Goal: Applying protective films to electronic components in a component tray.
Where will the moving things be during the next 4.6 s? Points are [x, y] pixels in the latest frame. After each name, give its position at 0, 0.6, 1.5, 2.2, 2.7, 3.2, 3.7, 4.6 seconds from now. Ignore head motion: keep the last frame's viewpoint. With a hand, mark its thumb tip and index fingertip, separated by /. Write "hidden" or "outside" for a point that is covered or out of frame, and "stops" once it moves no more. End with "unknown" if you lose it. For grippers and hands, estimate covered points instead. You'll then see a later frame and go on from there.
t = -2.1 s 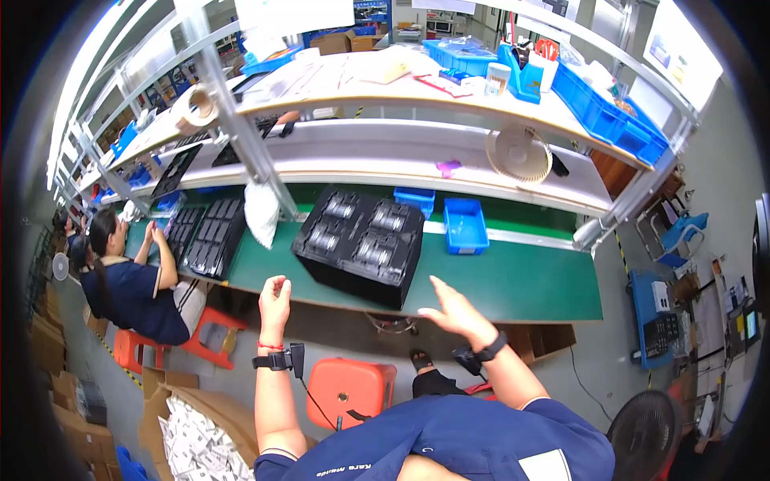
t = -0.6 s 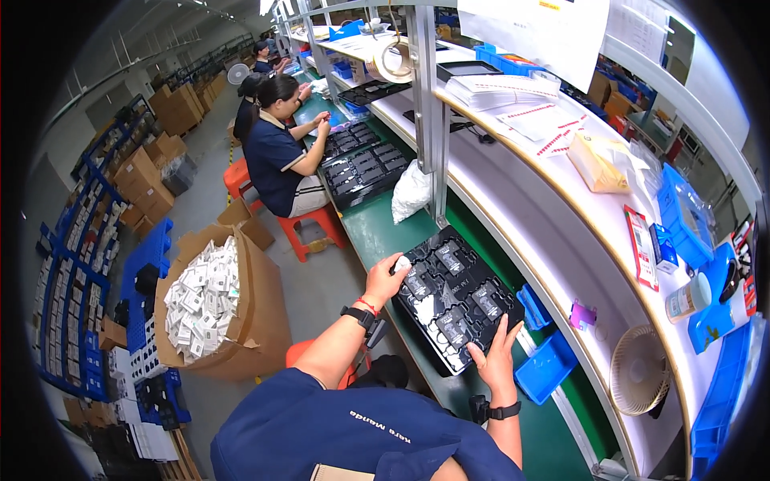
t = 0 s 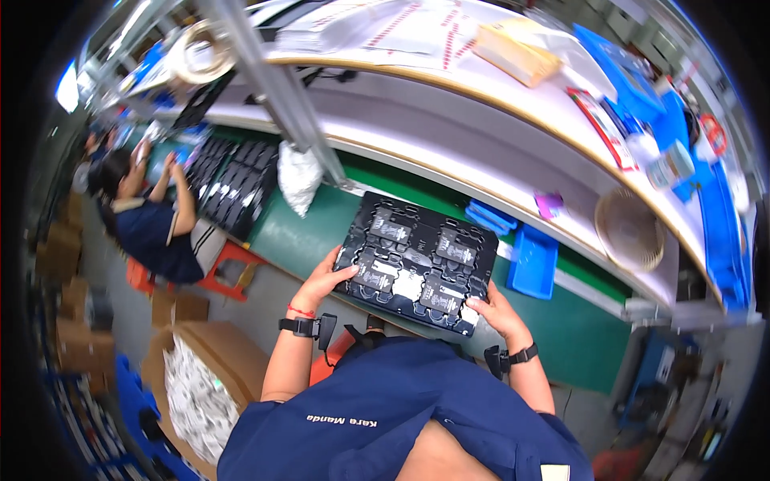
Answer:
stack of black component trays: [416, 261] [420, 265] [431, 262] [428, 270] [463, 166] [461, 147] stops
long clear plastic bag: hidden hidden hidden hidden hidden hidden [364, 190] [394, 190]
left hand: [356, 268]/[345, 247] [358, 255]/[368, 263] [364, 259]/[370, 247] [361, 273]/[368, 252] [404, 165]/[409, 152] [365, 185]/[360, 178] [399, 189]/[392, 177] [410, 210]/[410, 206]
right hand: [467, 303]/[480, 270] [469, 298]/[480, 279] [476, 298]/[494, 273] [472, 311]/[492, 282] [518, 204]/[518, 192] [538, 205]/[563, 187] [452, 320]/[469, 281] [447, 313]/[463, 282]

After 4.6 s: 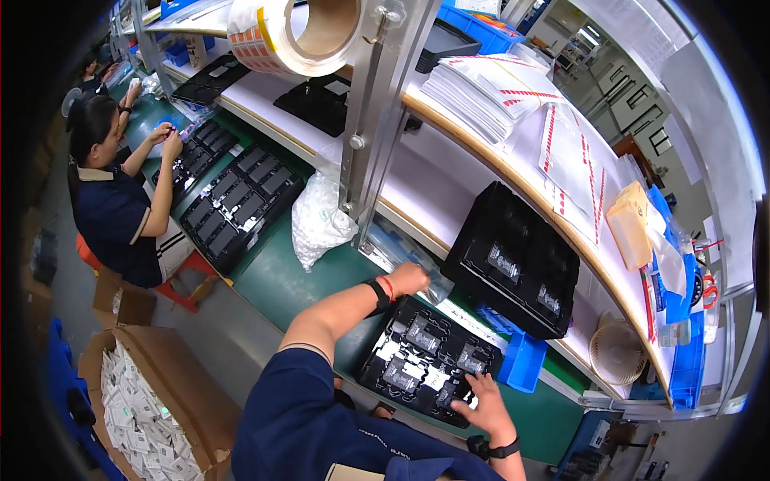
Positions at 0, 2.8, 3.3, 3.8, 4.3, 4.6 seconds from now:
long clear plastic bag: [407, 259] [417, 278] [420, 289] [422, 288] [414, 285] [425, 287]
strip stack of blue protective films: hidden [400, 272] [380, 284] [311, 298] stops
left hand: [418, 284]/[419, 280] [382, 264]/[372, 252] [343, 278]/[340, 268] [266, 295]/[264, 290] [268, 298]/[252, 284] [356, 309]/[362, 277]

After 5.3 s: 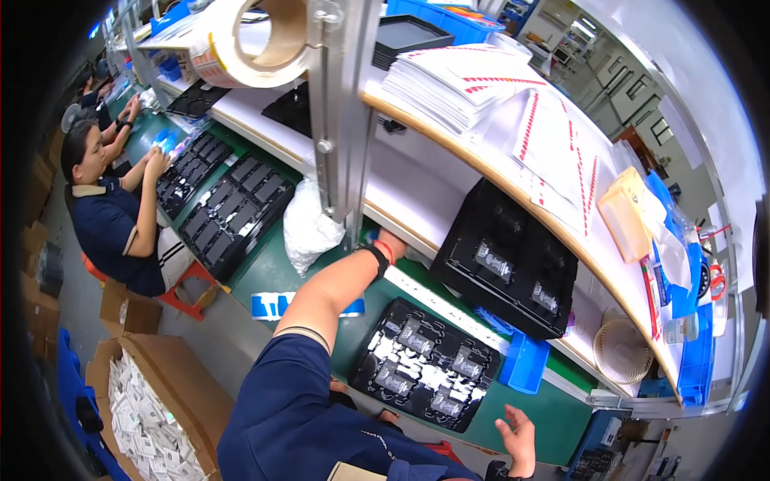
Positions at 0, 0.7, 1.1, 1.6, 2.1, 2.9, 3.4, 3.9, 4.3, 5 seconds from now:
red plastic stool: [292, 407] [292, 407] [292, 407] [292, 407] [292, 407] [345, 419] [364, 417] [385, 414] [363, 411] [373, 410]
left hand: [405, 245]/[415, 228] [372, 257]/[386, 245] [296, 394]/[304, 395] outside [303, 461]/[303, 462] [142, 306]/[150, 303] [203, 259]/[219, 253] [251, 290]/[263, 294] [247, 336]/[245, 336] [202, 232]/[211, 222]
right hand: [497, 423]/[508, 408] [488, 451]/[492, 443] outside/[431, 476] outside [436, 472]/[431, 468] outside outside outside/[404, 480] outside outside/[355, 478]

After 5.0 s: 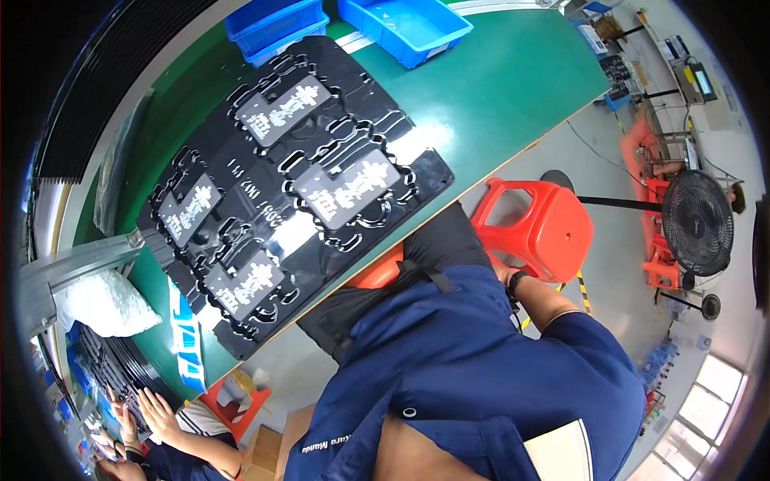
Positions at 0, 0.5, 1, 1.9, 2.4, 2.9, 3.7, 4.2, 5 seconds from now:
strip stack of blue protective films: [185, 337] [185, 337] [185, 337] [185, 337] [185, 337] [185, 337] [197, 317] [182, 326] [186, 325]
small blue plastic bin: [407, 24] [407, 24] [407, 24] [407, 24] [407, 24] [403, 19] [363, 3] stops
left hand: [153, 402]/[142, 392] [147, 401]/[139, 384] [249, 422]/[243, 404] [348, 313]/[345, 307] [340, 305]/[340, 304] [313, 341]/[305, 335] [208, 331]/[180, 293] [225, 319]/[201, 299] [222, 308]/[213, 301]
right hand: [483, 311]/[477, 311] [464, 309]/[456, 308] [501, 340]/[496, 334] [441, 237]/[443, 234] [458, 246]/[460, 242] [439, 67]/[438, 32] [448, 47]/[440, 14] [446, 79]/[434, 48] [401, 153]/[367, 130]

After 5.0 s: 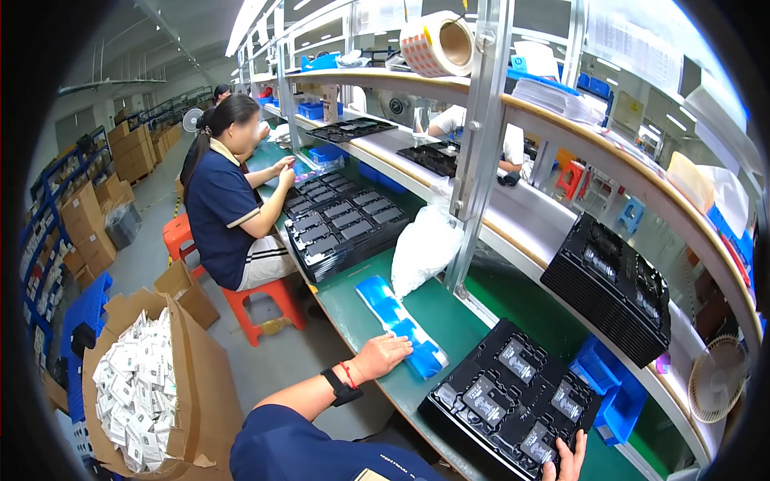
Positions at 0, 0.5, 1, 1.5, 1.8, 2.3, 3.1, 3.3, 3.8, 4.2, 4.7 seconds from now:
left hand: [403, 357]/[411, 351] [396, 357]/[407, 350] [413, 309]/[415, 281] [461, 250]/[444, 193] [443, 242]/[427, 186] [420, 222]/[426, 208] [443, 255]/[432, 216] [434, 260]/[426, 223] [424, 270]/[410, 227] [407, 368]/[410, 338] [399, 341]/[401, 339]

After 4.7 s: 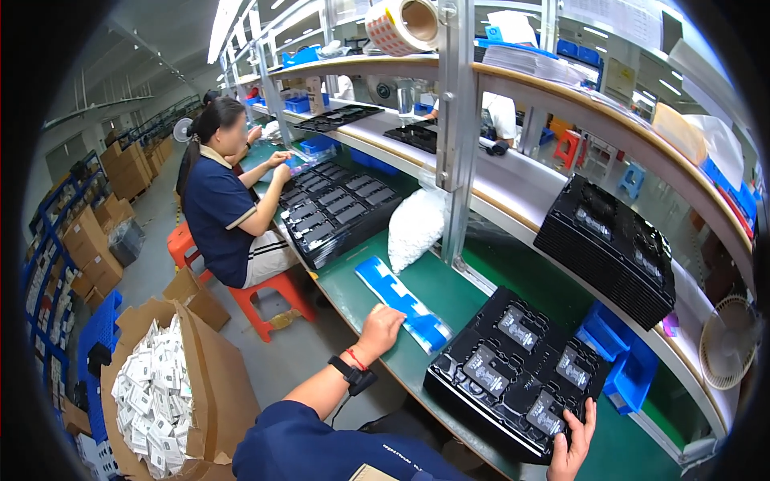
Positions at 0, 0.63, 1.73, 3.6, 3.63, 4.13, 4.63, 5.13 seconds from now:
clear film sheet with blue tabs: hidden hidden hidden [497, 371] [496, 371] [502, 368] [495, 334] [515, 344]
small blue film piece: hidden hidden hidden hidden hidden hidden [525, 445] [534, 405]
left hand: [401, 321]/[403, 319] [337, 197]/[341, 205] [434, 343]/[422, 314] [494, 400]/[508, 358] [494, 399]/[508, 359] [477, 411]/[487, 351] [483, 340]/[496, 319] [519, 402]/[525, 392]

